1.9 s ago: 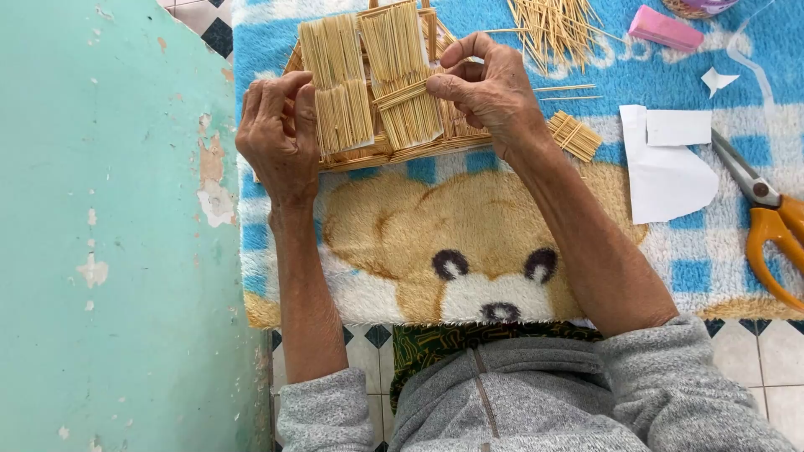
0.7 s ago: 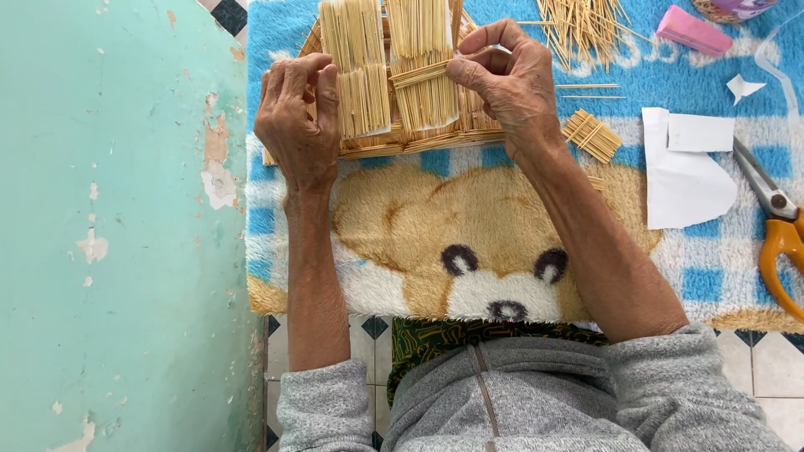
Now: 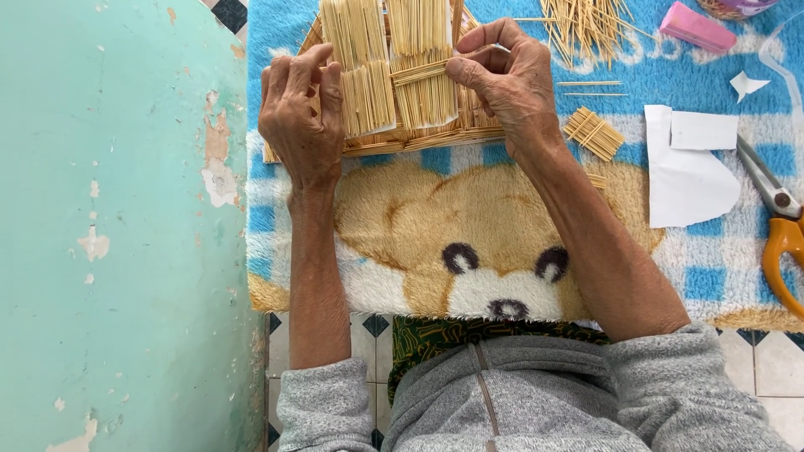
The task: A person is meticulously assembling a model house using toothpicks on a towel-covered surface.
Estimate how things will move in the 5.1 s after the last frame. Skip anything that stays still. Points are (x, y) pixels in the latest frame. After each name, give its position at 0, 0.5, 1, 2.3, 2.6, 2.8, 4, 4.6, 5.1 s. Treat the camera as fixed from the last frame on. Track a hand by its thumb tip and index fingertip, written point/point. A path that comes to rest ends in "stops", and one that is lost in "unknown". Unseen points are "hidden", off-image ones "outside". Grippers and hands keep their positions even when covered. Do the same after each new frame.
left hand: (331, 62)/(329, 51) (330, 62)/(324, 43) (318, 62)/(305, 42) (668, 362)/(666, 371) (694, 381)/(691, 375) (686, 379)/(704, 388) (678, 368)/(686, 377) (673, 369)/(678, 377) (675, 376)/(683, 380)
right hand: (449, 61)/(464, 53) (449, 63)/(461, 56) (461, 50)/(472, 49) (458, 232)/(458, 230) (462, 215)/(462, 213) (516, 136)/(512, 133) (544, 73)/(525, 67) (539, 77)/(521, 69) (539, 81)/(523, 70)

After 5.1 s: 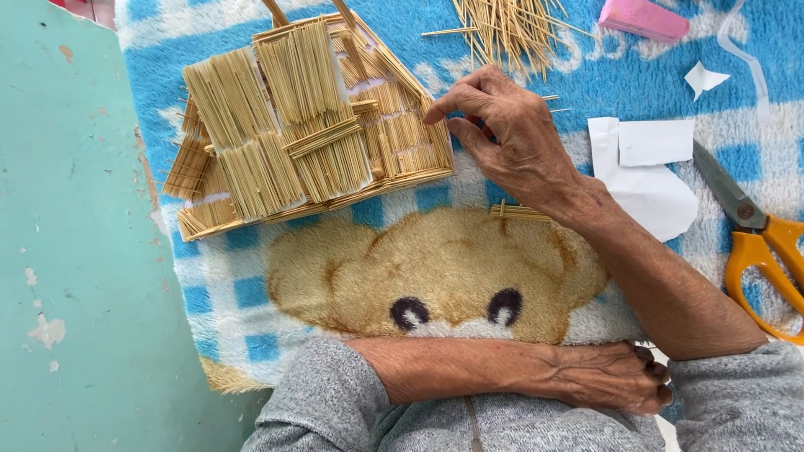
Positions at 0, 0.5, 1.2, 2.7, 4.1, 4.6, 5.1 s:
right hand: (453, 123)/(429, 117) (453, 121)/(431, 118) (455, 122)/(432, 117) (446, 124)/(423, 119) (456, 105)/(431, 101) (442, 115)/(423, 111) (438, 122)/(433, 91)

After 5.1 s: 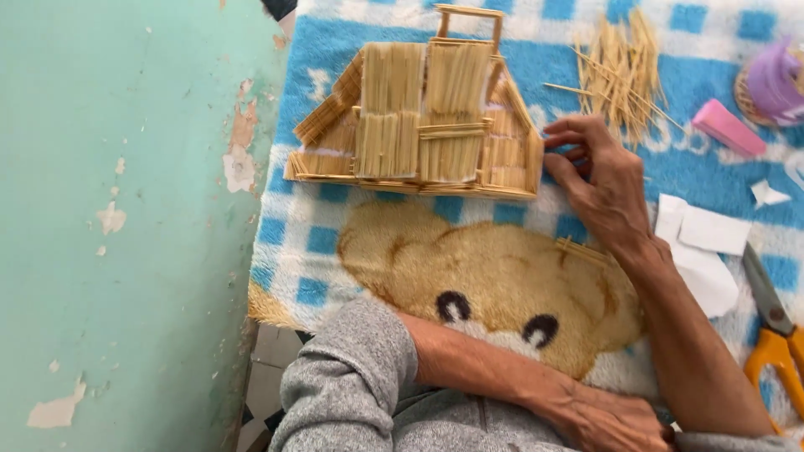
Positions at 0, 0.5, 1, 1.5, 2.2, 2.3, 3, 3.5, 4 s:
toothpick model house: (421, 119) (421, 119) (421, 119) (421, 119) (404, 123) (403, 122) (408, 123) stops
left hand: outside outside (225, 234)/(233, 203) (249, 204)/(238, 175) (262, 195)/(247, 175) (263, 192)/(248, 172) (263, 203)/(253, 187) (260, 204)/(259, 189) (263, 202)/(261, 190)
right hand: (544, 157)/(550, 132) (565, 157)/(567, 144) (546, 167)/(549, 151) (496, 231)/(545, 160) (489, 237)/(546, 168) (490, 237)/(549, 169) (496, 233)/(544, 163) (508, 221)/(549, 168) (502, 225)/(543, 171)

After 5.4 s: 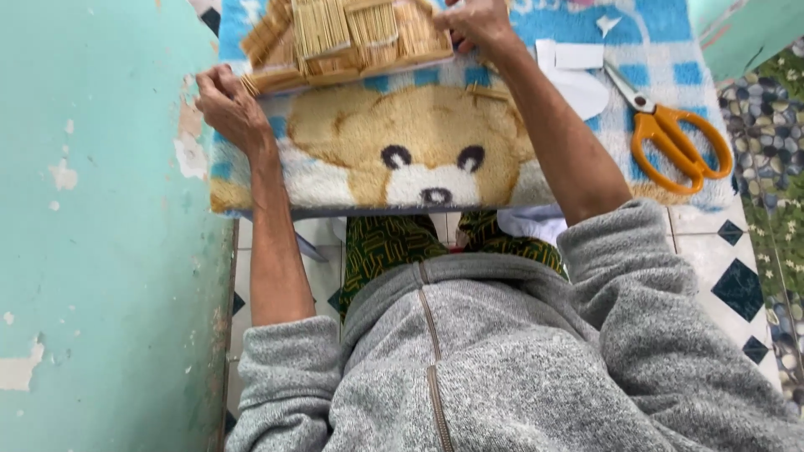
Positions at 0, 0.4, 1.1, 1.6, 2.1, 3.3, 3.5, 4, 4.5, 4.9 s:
toothpick model house: (349, 33) (354, 60) (348, 42) (348, 47) (353, 52) stops
white cloth: (533, 223) (533, 223) (533, 223) (533, 223) (533, 223) (533, 223) (533, 223) (533, 231) (531, 235) (532, 243)
right hand: (436, 22)/(448, 18) (435, 55)/(447, 56) (441, 53)/(449, 25) (442, 56)/(447, 31) (443, 60)/(447, 36) (632, 28)/(630, 34) (657, 58)/(658, 58) (532, 244)/(549, 219) (526, 243)/(522, 237) (672, 164)/(692, 137)

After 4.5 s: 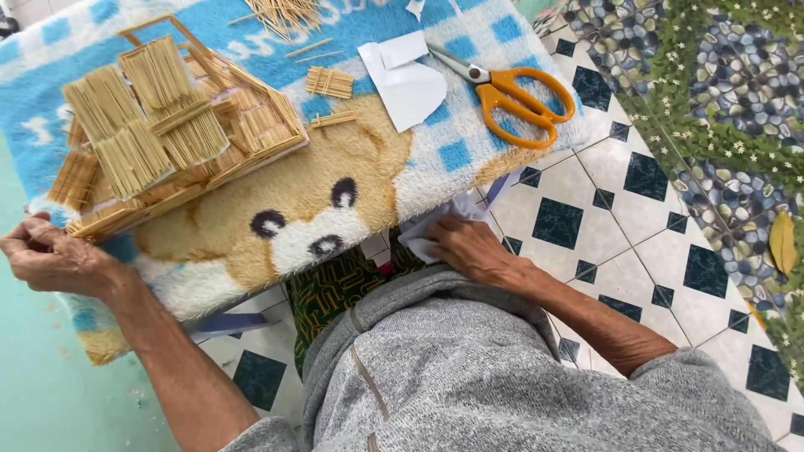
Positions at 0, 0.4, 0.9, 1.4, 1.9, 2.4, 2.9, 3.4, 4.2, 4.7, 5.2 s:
small white paper rectangle: (403, 49) (403, 49) (403, 49) (403, 49) (403, 49) (403, 49) (400, 56) (384, 95) (303, 341) (277, 337) (251, 345)
star-shaped white paper scrap: (416, 8) (416, 8) (416, 8) (414, 20) (412, 32) (410, 46) (412, 53) hidden hidden hidden hidden
thin translucent strip: outside outside outside outside (409, 0) (376, 32) (371, 34) (324, 56) hidden hidden hidden
left hand: (30, 236)/(47, 230) (20, 232)/(42, 230) (20, 234)/(40, 232) (19, 232)/(41, 231) (21, 235)/(38, 226) (20, 232)/(37, 224) (16, 235)/(32, 225) (83, 271)/(86, 239) (309, 354)/(277, 336) (263, 346)/(250, 337) (243, 343)/(236, 344)
right hand: (427, 249)/(424, 242) (513, 132)/(517, 102) (506, 115)/(522, 91) (408, 10)/outside (424, 6)/(419, 10) (407, 43)/(400, 36) (406, 59)/(403, 40) (386, 136)/(390, 122) (300, 340)/(291, 330) (273, 334)/(274, 328) (255, 340)/(246, 338)

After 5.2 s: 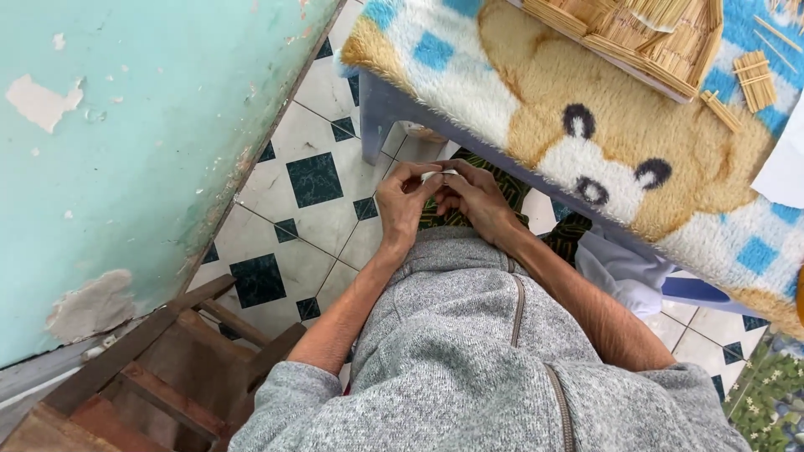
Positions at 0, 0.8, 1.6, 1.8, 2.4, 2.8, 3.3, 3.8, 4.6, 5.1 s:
left hand: (445, 172)/(439, 166) (435, 192)/(435, 180) (447, 124)/(441, 138) (456, 115)/(449, 129) (457, 128)/(446, 141) (442, 148)/(431, 161) (438, 151)/(430, 165) (450, 139)/(444, 153) (595, 294)/(593, 290) (470, 256)/(452, 281)
right hand: (447, 178)/(434, 168) (437, 175)/(441, 175) (472, 201)/(462, 180) (480, 195)/(466, 175) (489, 191)/(475, 174) (490, 190)/(476, 175) (488, 191)/(473, 177) (487, 192)/(473, 176) (620, 263)/(601, 244) (650, 246)/(646, 226)

